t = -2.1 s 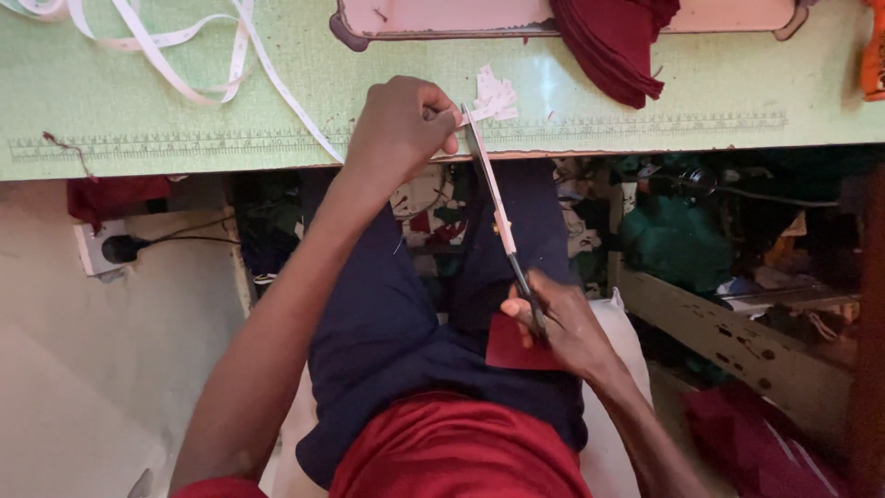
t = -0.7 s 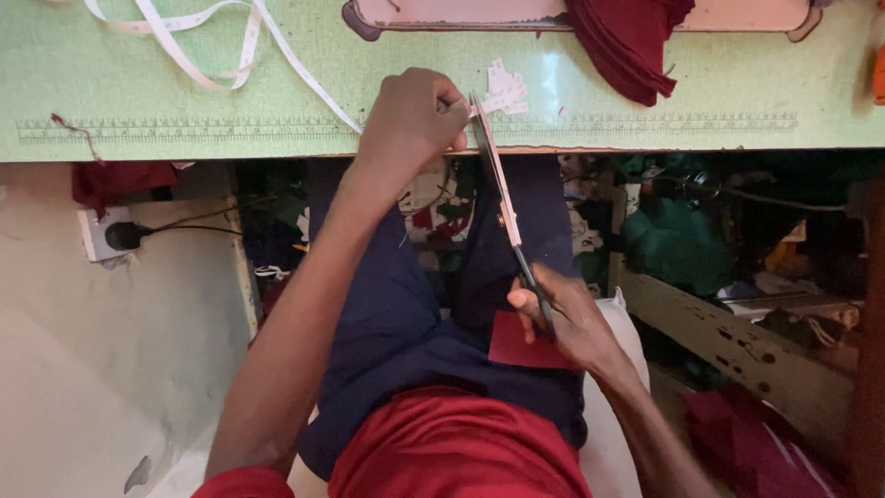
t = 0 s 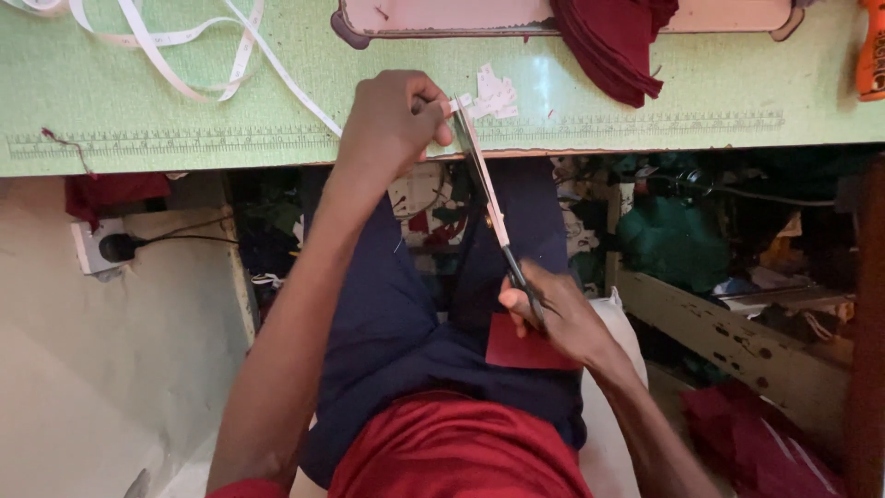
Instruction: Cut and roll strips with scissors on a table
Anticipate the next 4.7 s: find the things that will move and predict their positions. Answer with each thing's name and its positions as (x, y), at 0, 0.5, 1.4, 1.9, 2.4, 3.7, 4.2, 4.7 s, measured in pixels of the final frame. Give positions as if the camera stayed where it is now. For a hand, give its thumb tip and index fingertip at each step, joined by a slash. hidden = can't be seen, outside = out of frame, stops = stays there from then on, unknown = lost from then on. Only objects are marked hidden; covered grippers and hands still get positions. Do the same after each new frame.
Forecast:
long white printed label ribbon: (246, 46) (247, 47) (246, 49) (251, 56) (250, 57) (254, 60) stops
left hand: (444, 101)/(450, 115) (431, 111)/(437, 121) (424, 110)/(427, 126) (439, 101)/(445, 116) (421, 100)/(428, 112) (440, 101)/(441, 114) (440, 92)/(441, 101) (420, 99)/(423, 113)

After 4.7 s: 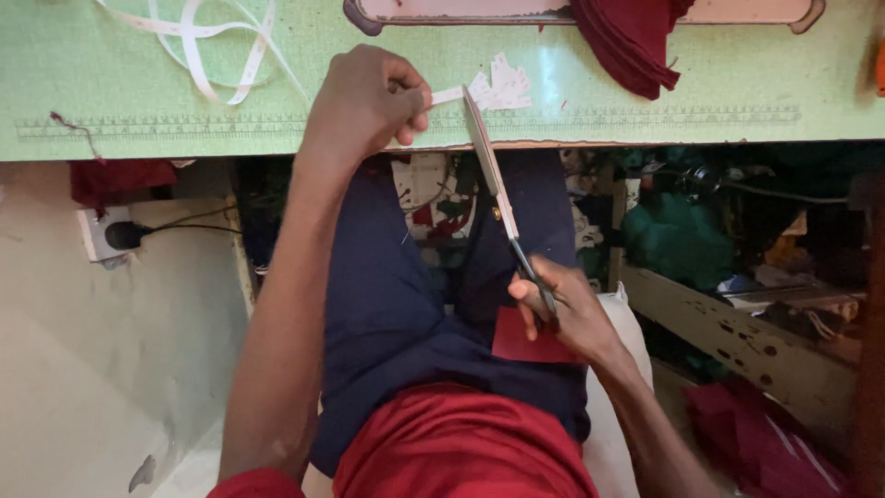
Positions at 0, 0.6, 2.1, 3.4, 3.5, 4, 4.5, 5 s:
long white printed label ribbon: (257, 53) (259, 56) (253, 68) (250, 73) (252, 73) (251, 75) (250, 79) (245, 89)
left hand: (427, 92)/(430, 106) (450, 88)/(453, 99) (432, 81)/(437, 88) (424, 93)/(428, 109) (427, 87)/(429, 100) (448, 89)/(452, 102) (427, 86)/(430, 98) (432, 101)/(438, 108)
right hand: (510, 284)/(521, 303) (502, 281)/(512, 296) (508, 286)/(503, 301) (507, 281)/(519, 301) (512, 287)/(512, 301) stops

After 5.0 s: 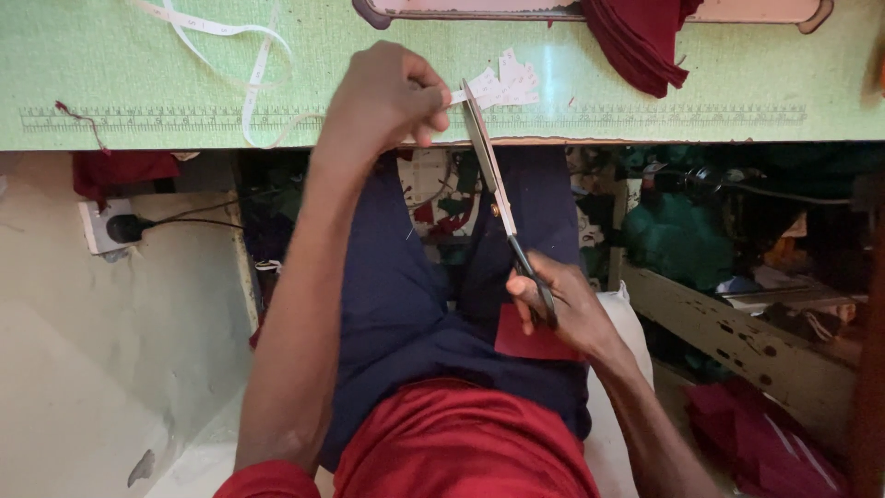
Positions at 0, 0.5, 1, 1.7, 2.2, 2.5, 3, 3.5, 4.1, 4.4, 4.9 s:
large black-handled scissors: (505, 210) (504, 214) (509, 206) (506, 210) (502, 216) (502, 211) (502, 215) (500, 212) (500, 216) (499, 230) (503, 222)
long white printed label ribbon: (254, 83) (256, 78) (256, 70) (253, 85) (255, 85) (262, 87) (268, 88) (281, 89) (285, 87) (294, 85) (287, 79)
left hand: (441, 98)/(446, 105) (449, 84)/(452, 96) (431, 93)/(433, 105) (441, 100)/(446, 109) (441, 87)/(446, 98) (449, 91)/(453, 102) (430, 87)/(434, 94) (443, 92)/(450, 103) (415, 90)/(432, 73) (423, 91)/(429, 97) (432, 78)/(443, 77)
right hand: (508, 280)/(518, 297) (510, 281)/(509, 300) (510, 278)/(523, 298) (507, 280)/(520, 299) (509, 285)/(507, 301) (504, 280)/(513, 299) (513, 284)/(507, 301) (503, 280)/(512, 301) (513, 286)/(501, 299) (513, 300)/(504, 313) (507, 292)/(504, 310)

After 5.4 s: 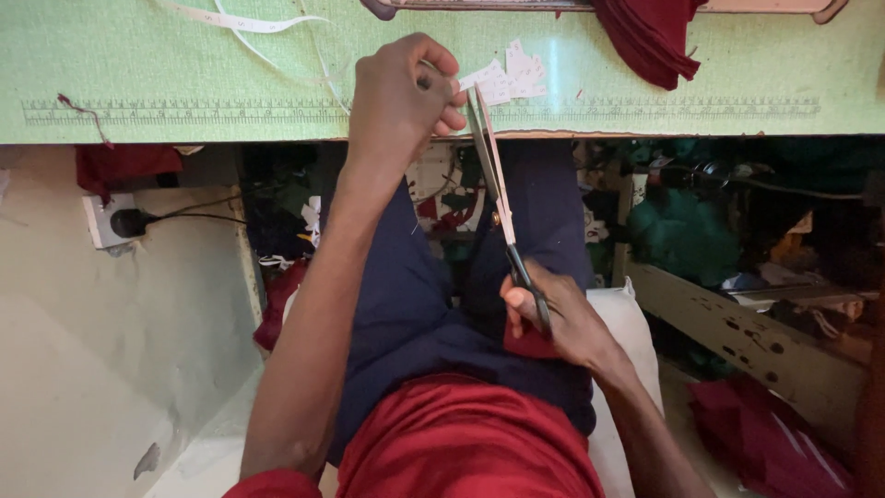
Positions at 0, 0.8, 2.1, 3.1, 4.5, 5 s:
long white printed label ribbon: (283, 73) (291, 81) (284, 87) (250, 86) (266, 69) (243, 66)
left hand: (447, 77)/(456, 74) (439, 96)/(444, 91) (427, 85)/(438, 97) (422, 93)/(429, 103) (433, 83)/(444, 102) (418, 81)/(426, 96)

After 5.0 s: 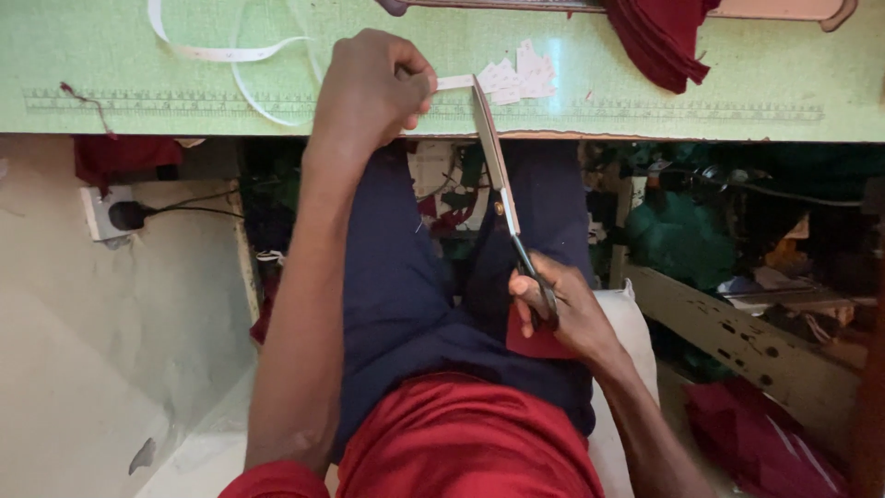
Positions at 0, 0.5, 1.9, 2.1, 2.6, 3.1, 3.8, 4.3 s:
long white printed label ribbon: (249, 55) (262, 75) (255, 79) (258, 89) (259, 89) (260, 90) (256, 84) (274, 127)
left hand: (425, 75)/(433, 90) (448, 83)/(456, 96) (432, 73)/(441, 85) (444, 79)/(452, 94) (439, 69)/(445, 82) (443, 73)/(449, 87) (418, 76)/(429, 87) (447, 72)/(451, 80)
right hand: (509, 279)/(516, 302) (503, 278)/(510, 298) (512, 288)/(501, 298) (506, 283)/(500, 298) (527, 287)/(505, 297) (513, 285)/(507, 299) (513, 280)/(511, 294) (499, 281)/(507, 299)

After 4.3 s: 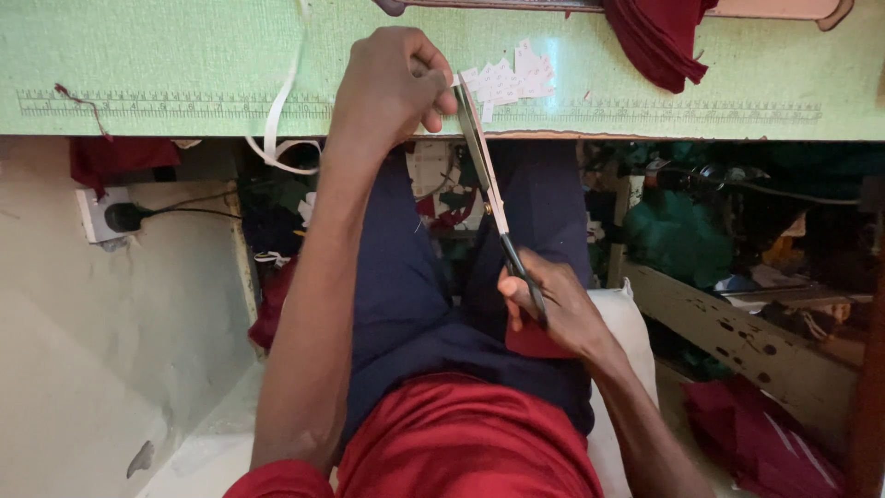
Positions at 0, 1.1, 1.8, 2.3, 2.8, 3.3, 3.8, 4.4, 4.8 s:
large black-handled scissors: (498, 209) (580, 71) (484, 236) (490, 220) (493, 227) (487, 216) (573, 119) (519, 161) (474, 225)
long white printed label ribbon: (272, 127) (169, 133) (176, 139) stops
left hand: (445, 71)/(449, 80) (476, 158)/(482, 139) (419, 89)/(428, 107) (426, 90)/(430, 112) (418, 86)/(436, 83) (418, 87)/(435, 79) (477, 137)/(487, 105) (401, 99)/(409, 120) (403, 99)/(408, 122)
right hand: (498, 281)/(507, 298) (498, 146)/(526, 142) (494, 308)/(493, 319) (493, 291)/(499, 306) (500, 302)/(500, 313) (486, 286)/(496, 296) (497, 218)/(529, 202) (503, 247)/(512, 262) (482, 299)/(479, 313)

